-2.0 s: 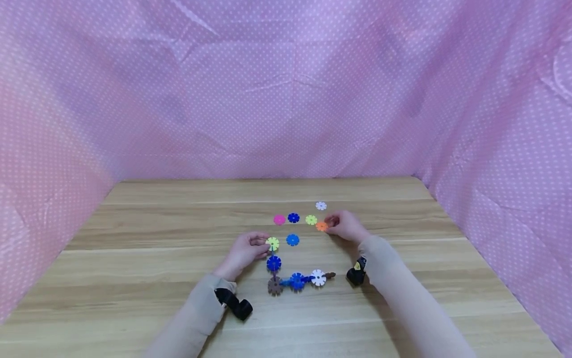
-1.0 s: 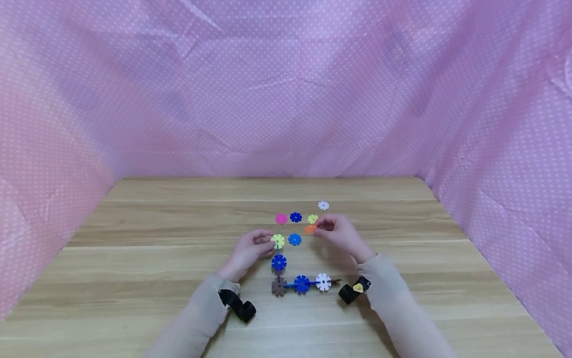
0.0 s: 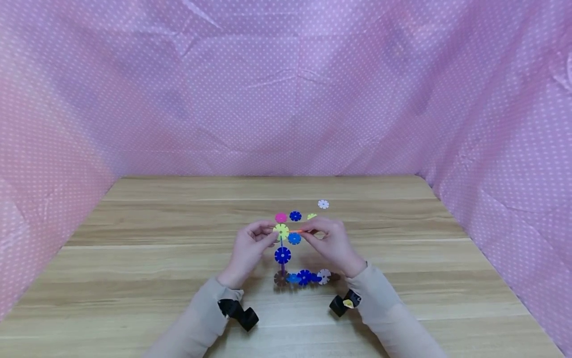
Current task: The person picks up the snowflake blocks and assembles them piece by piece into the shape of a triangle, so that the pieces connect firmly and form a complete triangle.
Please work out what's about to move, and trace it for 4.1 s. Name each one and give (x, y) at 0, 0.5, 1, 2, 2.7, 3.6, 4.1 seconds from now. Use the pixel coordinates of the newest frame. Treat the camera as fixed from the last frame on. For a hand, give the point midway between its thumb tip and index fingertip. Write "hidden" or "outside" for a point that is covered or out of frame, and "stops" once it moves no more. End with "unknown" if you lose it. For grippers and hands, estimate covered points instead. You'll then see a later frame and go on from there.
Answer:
multicolored snowflake block assembly: (282, 256) (285, 261) (285, 264) (281, 265) (272, 264) stops
orange snowflake block: (297, 232) (296, 235) (295, 239) (290, 241) (282, 241) (278, 244) (278, 244)
left hand: (275, 233) (279, 235) (280, 239) (277, 240) (266, 243) stops

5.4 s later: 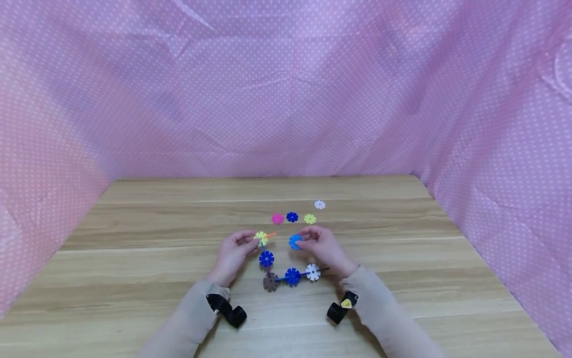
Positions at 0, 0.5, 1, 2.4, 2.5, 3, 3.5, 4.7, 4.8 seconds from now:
multicolored snowflake block assembly: (266, 260) (272, 262) (273, 264) (278, 271) stops
orange snowflake block: (270, 236) (277, 239) (279, 241) (285, 247) stops
left hand: (256, 241) (263, 243) (266, 244) (271, 250) stops

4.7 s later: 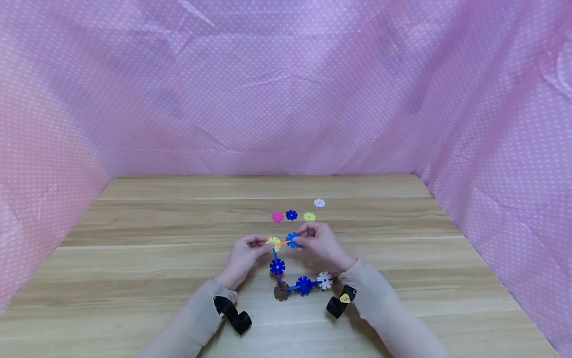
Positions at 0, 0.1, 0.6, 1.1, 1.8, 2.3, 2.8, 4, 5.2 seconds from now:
yellow snowflake block: (309, 216) (309, 216) (309, 216) (309, 217) (311, 221) (310, 225) (308, 232) (302, 241) (302, 240)
right hand: (292, 242) (294, 240) (309, 218) (309, 216) (308, 224) (310, 229) (305, 236) (300, 247) (300, 245)

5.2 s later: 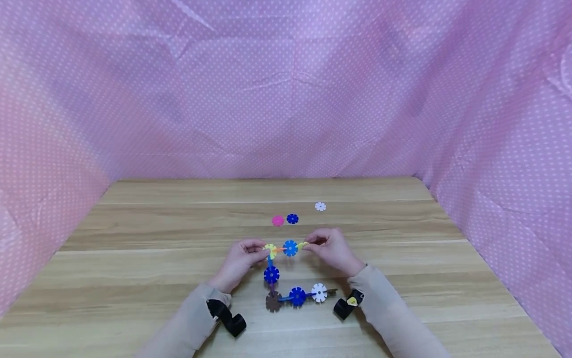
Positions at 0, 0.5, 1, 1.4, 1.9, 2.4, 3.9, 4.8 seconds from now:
white snowflake block: (320, 206) (320, 206) (320, 206) (320, 206) (320, 206) (320, 206) (325, 226) (320, 242)
right hand: (301, 249) (302, 254) (301, 256) (299, 252) (311, 237) (318, 218) (323, 229) (318, 248)

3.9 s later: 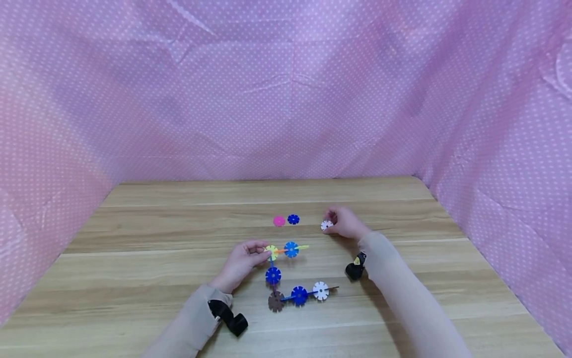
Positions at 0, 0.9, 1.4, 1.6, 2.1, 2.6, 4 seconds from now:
white snowflake block: (326, 226) (321, 242) (316, 242) (314, 243) stops
right hand: (324, 229) (319, 248) (313, 246) (312, 247) (310, 245) stops

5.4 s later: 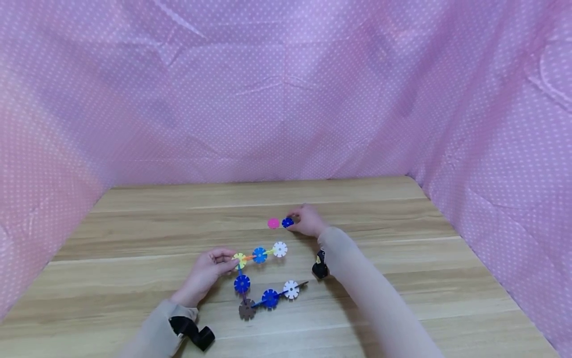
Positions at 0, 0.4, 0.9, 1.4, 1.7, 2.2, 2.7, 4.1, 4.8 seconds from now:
multicolored snowflake block assembly: (242, 284) (242, 284) (243, 284) (249, 280) (253, 280) stops
orange snowflake block: (249, 258) (250, 258) (250, 258) (257, 255) (262, 255) stops
light blue snowflake block: (259, 256) (260, 255) (260, 256) (268, 253) (272, 253) (273, 253) (272, 253) (272, 257) (273, 258)
yellow snowflake block: (269, 253) (270, 252) (270, 253) (278, 251) (282, 251) (283, 251) (282, 251) (283, 254) (283, 257)
white snowflake block: (280, 249) (280, 249) (280, 249) (288, 249) (292, 249) (293, 249) (292, 249) (293, 252) (293, 255)
dark blue snowflake block: (288, 222) (291, 229) (293, 235) (307, 243) (306, 245) (306, 245) (305, 246) (304, 249) (303, 252)
left hand: (235, 261) (235, 262) (236, 262) (243, 258) (247, 258) stops
right hand: (284, 225) (288, 230) (292, 236) (306, 246) (308, 248) (306, 248) (306, 249) (305, 252) (303, 256)

